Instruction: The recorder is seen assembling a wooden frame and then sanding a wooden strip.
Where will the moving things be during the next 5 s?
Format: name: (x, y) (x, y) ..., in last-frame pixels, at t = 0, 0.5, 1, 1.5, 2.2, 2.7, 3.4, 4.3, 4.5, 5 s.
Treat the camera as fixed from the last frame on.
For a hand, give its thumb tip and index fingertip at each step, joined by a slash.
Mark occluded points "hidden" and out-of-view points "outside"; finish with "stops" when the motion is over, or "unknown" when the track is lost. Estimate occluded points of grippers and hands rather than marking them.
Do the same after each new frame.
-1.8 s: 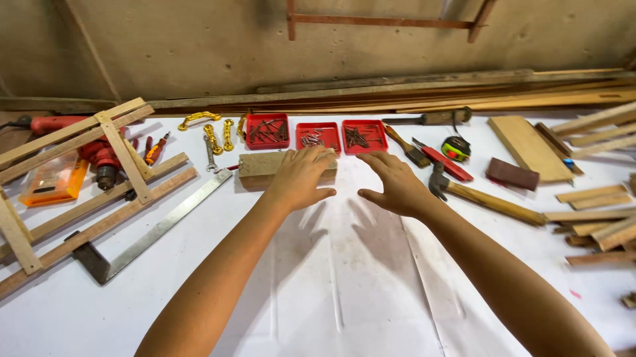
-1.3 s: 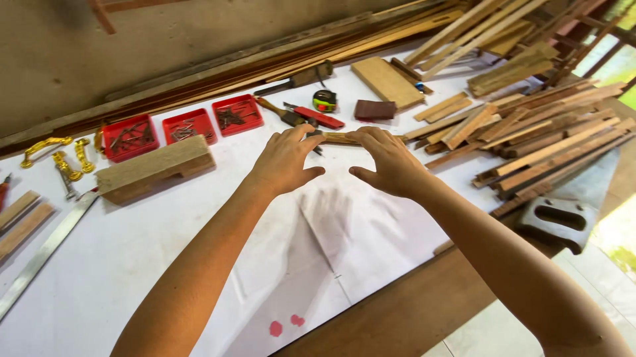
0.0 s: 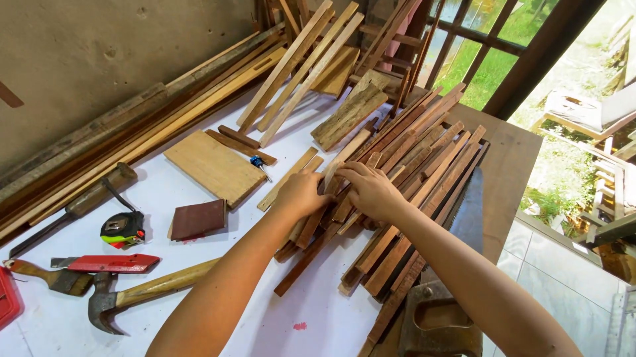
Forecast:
orange-brown wooden slat: (336, 171) (331, 166) (341, 187) (338, 205) (338, 205) (335, 208) (341, 181) (343, 181) (357, 181) (357, 181)
thin dark wooden strip: hidden hidden hidden (339, 163) (329, 169) (320, 184) stops
left hand: (333, 202)/(325, 179) (325, 195)/(324, 168) (323, 191)/(335, 189) (314, 197)/(308, 191) (314, 183)/(317, 172) (343, 207)/(331, 191) (331, 213)/(330, 194) (322, 231)/(324, 201) (301, 211)/(302, 188) (280, 127)/(278, 114)
right hand: (352, 194)/(338, 171) (361, 195)/(355, 187) (367, 192)/(356, 164) (364, 195)/(340, 182) (364, 196)/(345, 182) (357, 196)/(345, 184) (356, 195)/(355, 184) (360, 202)/(353, 185) (341, 194)/(337, 177) (307, 108)/(304, 102)

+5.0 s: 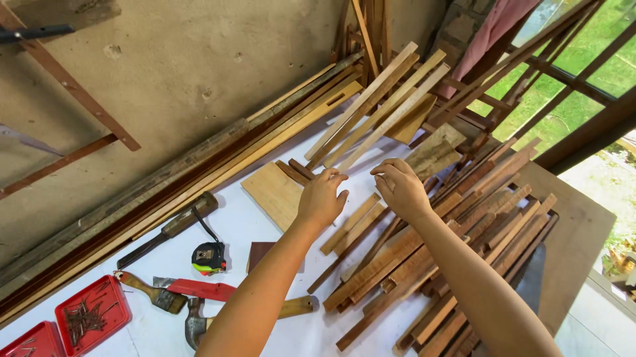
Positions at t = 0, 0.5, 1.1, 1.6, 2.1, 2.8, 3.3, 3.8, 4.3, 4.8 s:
pale flat wooden strip: (395, 117) (395, 117) (395, 117) (395, 117) (395, 117) (395, 117) (405, 115) (404, 115) (400, 115) (394, 137)
long pale wooden strip: (362, 101) (362, 101) (362, 101) (362, 101) (375, 92) (377, 97) (376, 102) (366, 106) stops
tan wooden strip: (365, 110) (384, 91) (383, 99) (379, 107) (394, 110) (382, 115) stops
left hand: (347, 192)/(346, 178) (338, 136)/(341, 124) (344, 140)/(342, 130) (346, 135)/(352, 130) (342, 144)/(346, 132) (327, 145)/(329, 134) (336, 141)/(339, 133) (351, 161)/(351, 153) (357, 161)/(354, 156) (339, 194)/(348, 178)
right hand: (377, 180)/(374, 173) (370, 134)/(365, 124) (364, 134)/(362, 129) (364, 128)/(366, 123) (368, 129)/(367, 120) (370, 128)/(369, 124) (372, 141)/(372, 139) (374, 139)/(370, 130) (374, 140)/(368, 135) (368, 165)/(360, 158)

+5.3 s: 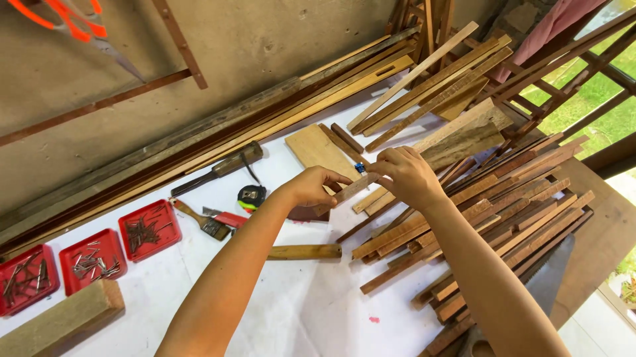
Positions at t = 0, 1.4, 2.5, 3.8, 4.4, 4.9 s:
folded maroon sandpaper: (310, 212) (310, 212) (310, 212) (310, 212) (304, 201) (294, 219)
pale flat wooden strip: (417, 149) (218, 331) (228, 312) (230, 333) stops
left hand: (333, 205)/(353, 183) outside outside (275, 227)/(280, 204) (298, 224)/(299, 190) (283, 248)/(288, 213)
right hand: (374, 179)/(370, 168) outside outside (291, 229)/(284, 209) (298, 222)/(297, 194) (287, 253)/(282, 216)

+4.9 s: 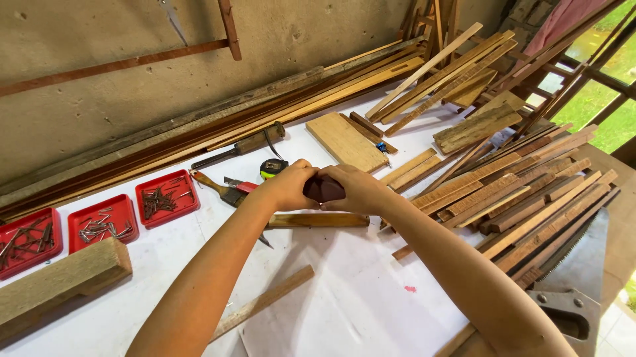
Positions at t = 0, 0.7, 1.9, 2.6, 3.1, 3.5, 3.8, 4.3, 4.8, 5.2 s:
folded maroon sandpaper: (324, 188) (226, 310) (199, 311) (193, 327) (240, 288) (241, 302) (237, 305) (232, 301) (226, 301) (265, 282)
pale flat wooden strip: (243, 313) (243, 313) (213, 304) (220, 301) (219, 298) (208, 305) stops
left hand: (317, 209)/(321, 177) (219, 345)/(222, 295) outside/(148, 352) outside/(155, 352) (177, 345)/(176, 326) (223, 321)/(218, 305) (220, 323)/(214, 313) (213, 322)/(210, 316) (210, 325)/(202, 323) (212, 324)/(206, 327)
right hand: (324, 210)/(319, 175) (228, 345)/(217, 296) (189, 306)/(191, 292) (201, 347)/(200, 333) (242, 302)/(236, 276) (246, 319)/(247, 290) (239, 331)/(239, 305) (229, 326)/(230, 303) (223, 325)/(221, 304) (266, 306)/(262, 285)

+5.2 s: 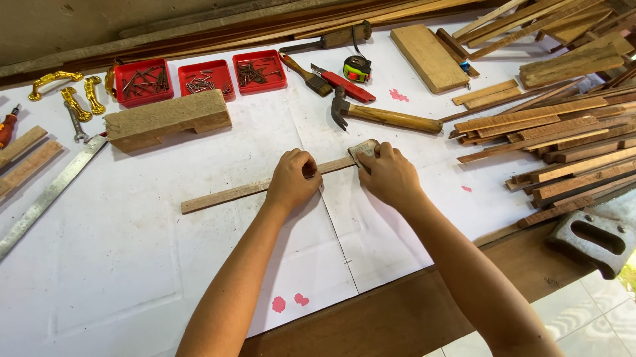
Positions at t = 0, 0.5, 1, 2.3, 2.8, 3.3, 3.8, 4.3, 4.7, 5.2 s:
folded maroon sandpaper: (364, 153) (359, 152) (350, 156) (307, 168) (261, 180) (208, 192) (228, 188) (218, 189) (183, 197) (204, 188)
left hand: (317, 173)/(312, 174) (319, 172)/(312, 174) (319, 174)/(312, 175) (260, 190)/(253, 185) (240, 198)/(240, 192) (191, 209)/(188, 197) (187, 212)/(188, 198) (183, 209)/(179, 198) (181, 214)/(179, 203) (177, 204)/(192, 196)
right hand: (362, 170)/(359, 155) (354, 173)/(351, 159) (347, 177)/(344, 163) (306, 186)/(302, 170) (265, 201)/(259, 185) (214, 216)/(204, 200) (243, 208)/(226, 197) (238, 205)/(216, 197) (204, 214)/(182, 205) (222, 207)/(203, 198)

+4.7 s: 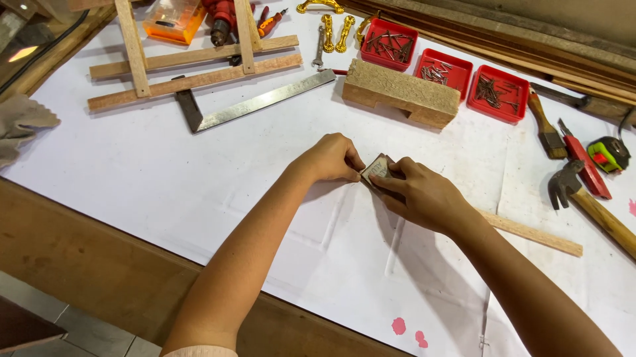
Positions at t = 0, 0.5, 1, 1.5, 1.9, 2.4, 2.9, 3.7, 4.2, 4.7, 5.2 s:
folded maroon sandpaper: (378, 173) (399, 176) (463, 203) (508, 219) (462, 198) (496, 212) (546, 232) (557, 236) (554, 231) (590, 248) (593, 246)
pale flat wooden strip: (465, 213) (469, 209) (485, 214) (470, 210) (475, 212) (469, 208) (469, 209) (452, 207) (452, 205) (458, 208) (459, 207)
left hand: (356, 181)/(358, 169) (357, 170)/(372, 172) (389, 178)/(394, 176) (433, 202)/(433, 198) (436, 206)/(432, 197) (433, 202)/(450, 198) (438, 204)/(448, 204) (502, 222)/(503, 222) (500, 220)/(501, 219) (504, 228)/(502, 222) (504, 224)/(500, 224)
right hand: (384, 199)/(371, 178) (403, 204)/(391, 184) (465, 229)/(454, 207) (514, 246)/(498, 223) (456, 221)/(451, 205) (491, 237)/(485, 214) (541, 258)/(534, 231) (547, 260)/(541, 236) (544, 255)/(537, 233) (580, 267)/(574, 244) (579, 266)/(580, 243)

